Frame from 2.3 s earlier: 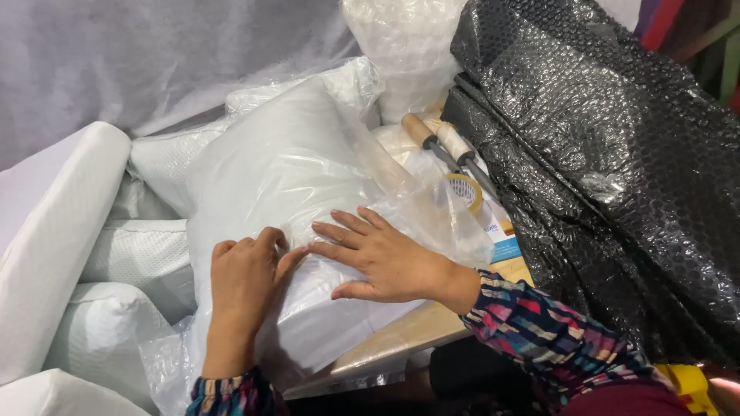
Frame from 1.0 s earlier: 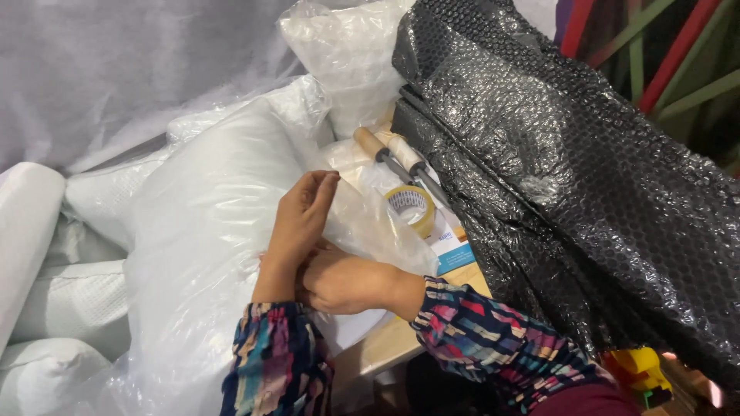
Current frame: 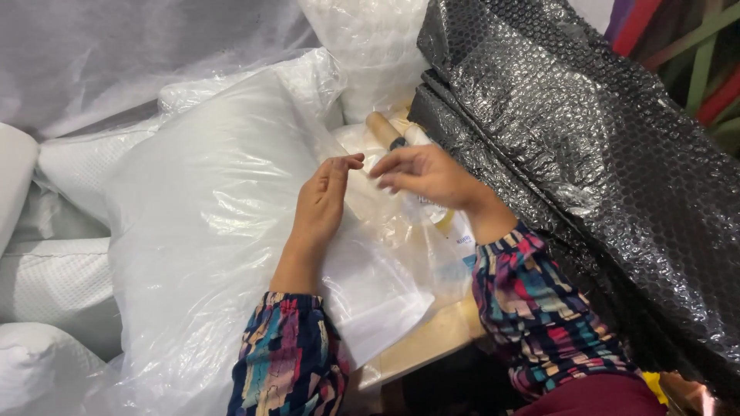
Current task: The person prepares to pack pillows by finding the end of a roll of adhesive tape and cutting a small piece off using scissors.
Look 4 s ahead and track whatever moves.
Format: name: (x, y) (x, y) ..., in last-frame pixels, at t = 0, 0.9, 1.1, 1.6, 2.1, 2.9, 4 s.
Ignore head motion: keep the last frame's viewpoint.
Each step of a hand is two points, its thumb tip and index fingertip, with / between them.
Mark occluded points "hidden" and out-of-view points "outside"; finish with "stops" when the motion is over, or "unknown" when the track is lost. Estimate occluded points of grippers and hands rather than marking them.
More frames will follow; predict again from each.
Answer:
roll of clear yellowish adhesive tape: (437, 216) (431, 186) (444, 181) (483, 144) (345, 176) (345, 172) (356, 184)
left hand: (339, 157)/(362, 165) (383, 198)/(371, 174) (376, 194)/(369, 175) (374, 187)/(370, 175) (366, 186)/(358, 175) (385, 212)/(359, 170) (389, 223)/(370, 184)
right hand: (382, 183)/(368, 172) (429, 157)/(423, 149) (446, 156)/(438, 145) (480, 112)/(481, 93) (380, 152)/(383, 110) (409, 310)/(410, 300) (365, 191)/(363, 156)

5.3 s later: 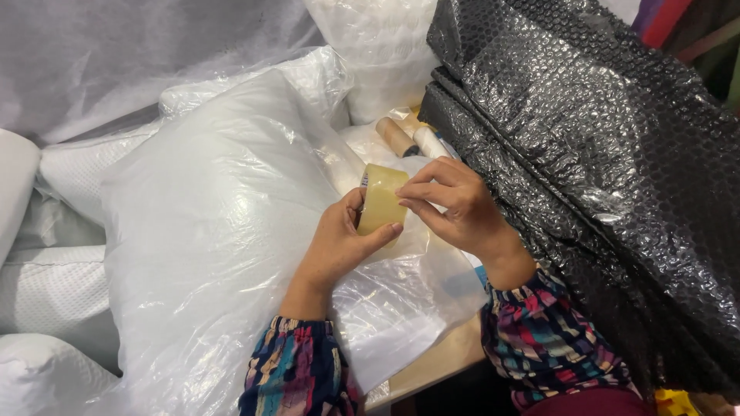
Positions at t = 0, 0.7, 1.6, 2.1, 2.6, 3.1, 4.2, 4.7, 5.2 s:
roll of clear yellowish adhesive tape: (383, 200) (389, 206) (408, 223) (419, 234) (390, 196) (376, 183) stops
left hand: (407, 229)/(391, 202) (407, 238)/(394, 205) (395, 243)/(388, 181) (391, 249)/(406, 210) (371, 214)/(358, 179) (364, 203)/(341, 178) (366, 204)/(343, 183) (365, 203)/(342, 182) (362, 201)/(362, 191)
right hand: (401, 196)/(396, 196) (437, 164)/(408, 173) (437, 162)/(428, 168) (444, 146)/(440, 140) (451, 140)/(448, 133) (420, 207)/(419, 206) (404, 210)/(406, 198) (410, 212)/(408, 210) (413, 174)/(422, 170)

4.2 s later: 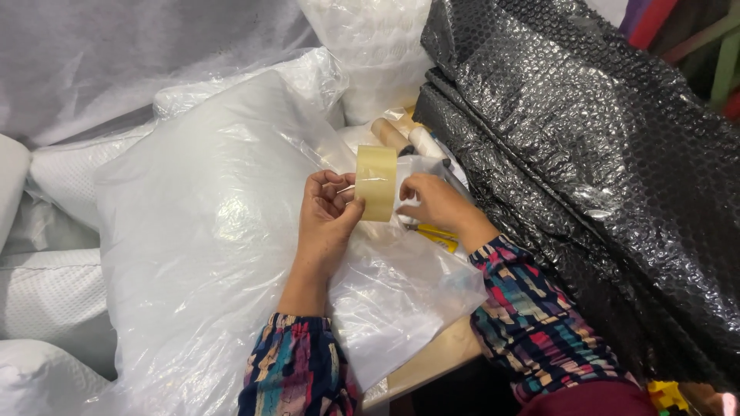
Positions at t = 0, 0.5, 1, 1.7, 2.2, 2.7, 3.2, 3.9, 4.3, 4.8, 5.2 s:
roll of clear yellowish adhesive tape: (376, 183) (375, 183) (375, 182) (372, 187) (373, 187) (373, 188) (373, 187) (376, 186) (377, 187) (381, 193) (383, 196)
left hand: (363, 202)/(341, 182) (363, 201)/(339, 181) (360, 200)/(360, 190) (362, 201)/(365, 178) (363, 202)/(368, 178) (363, 203)/(367, 178) (362, 203)/(368, 178) (371, 206)/(352, 197) (375, 211)/(356, 203) (379, 213)/(361, 203) (382, 215)/(364, 202)
right hand: (401, 209)/(403, 197) (406, 211)/(404, 209) (410, 173)/(418, 168) (420, 163)/(429, 160) (465, 165)/(456, 161) (454, 164)/(448, 165) (412, 208)/(412, 205) (414, 161)/(408, 156) (388, 191)/(383, 173) (392, 186)/(390, 179) (402, 179)/(392, 164)

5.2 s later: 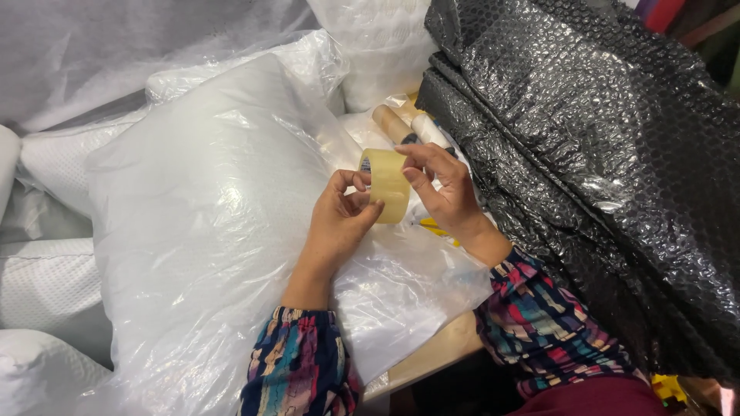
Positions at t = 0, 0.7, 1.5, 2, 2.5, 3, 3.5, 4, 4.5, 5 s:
roll of clear yellowish adhesive tape: (385, 186) (388, 188) (385, 172) (399, 146) (398, 145) (401, 147) (400, 149) (402, 145) (398, 143) (396, 141)
left hand: (384, 205)/(366, 192) (387, 207)/(372, 194) (378, 205)/(368, 173) (374, 188)/(366, 170) (386, 182)/(365, 181) (390, 188)/(369, 182) (382, 185)/(364, 178) (385, 184)/(377, 189) stops
right hand: (405, 168)/(395, 152) (394, 175)/(389, 171) (407, 159)/(390, 157) (402, 166)/(399, 154) (391, 182)/(392, 167) (393, 180)/(396, 167) (396, 172)/(398, 161) (390, 177)/(396, 163) stops

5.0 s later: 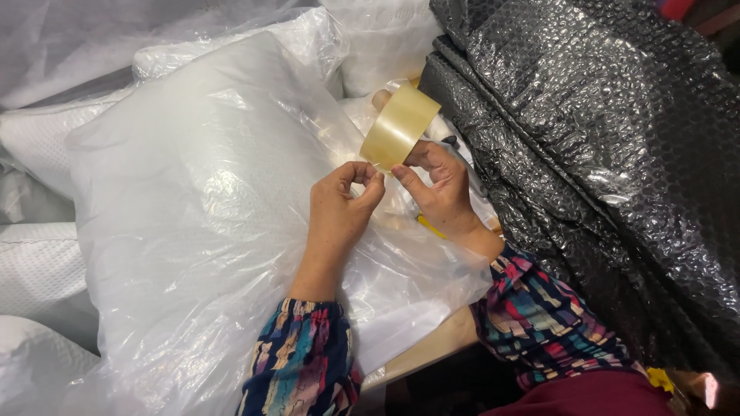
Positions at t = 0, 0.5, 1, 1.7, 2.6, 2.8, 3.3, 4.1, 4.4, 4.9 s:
roll of clear yellowish adhesive tape: (400, 128) (410, 126) (396, 138) (398, 182) (365, 154) (369, 152) (374, 159) stops
left hand: (384, 178)/(380, 182) (393, 179)/(373, 165) (387, 173)/(372, 142) (364, 182)/(375, 165) (384, 178)/(370, 149) (393, 186)/(376, 148) (393, 195)/(383, 159) (398, 192)/(385, 155) (394, 189)/(377, 155) (396, 192)/(383, 158)
right hand: (391, 167)/(395, 154) (425, 134)/(423, 126) (426, 136)/(414, 122) (424, 196)/(394, 148) (405, 161)/(404, 136) (400, 167)/(384, 147) (394, 168)/(391, 166) (400, 173)/(390, 175) (417, 160)/(406, 147) (403, 162)/(409, 160)

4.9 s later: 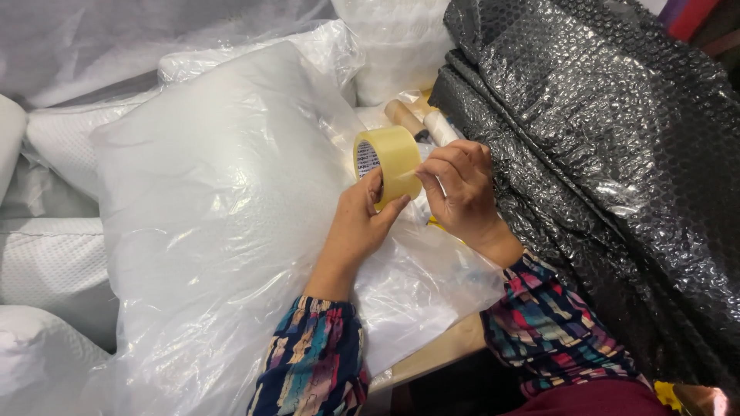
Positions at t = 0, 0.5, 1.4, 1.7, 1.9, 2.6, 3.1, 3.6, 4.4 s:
left hand: (407, 199)/(395, 166) (404, 194)/(389, 164) (403, 195)/(390, 165) (403, 198)/(392, 166) (400, 193)/(386, 161) (408, 201)/(400, 175) (400, 191)/(388, 164) (411, 201)/(398, 167) (399, 191)/(380, 157)
right hand: (415, 170)/(421, 168) (428, 188)/(431, 180) (415, 175)/(418, 175) (421, 182)/(420, 183) (431, 195)/(436, 179) (414, 182)/(417, 178) (436, 199)/(430, 168) (413, 185)/(409, 182) (438, 218)/(434, 204)

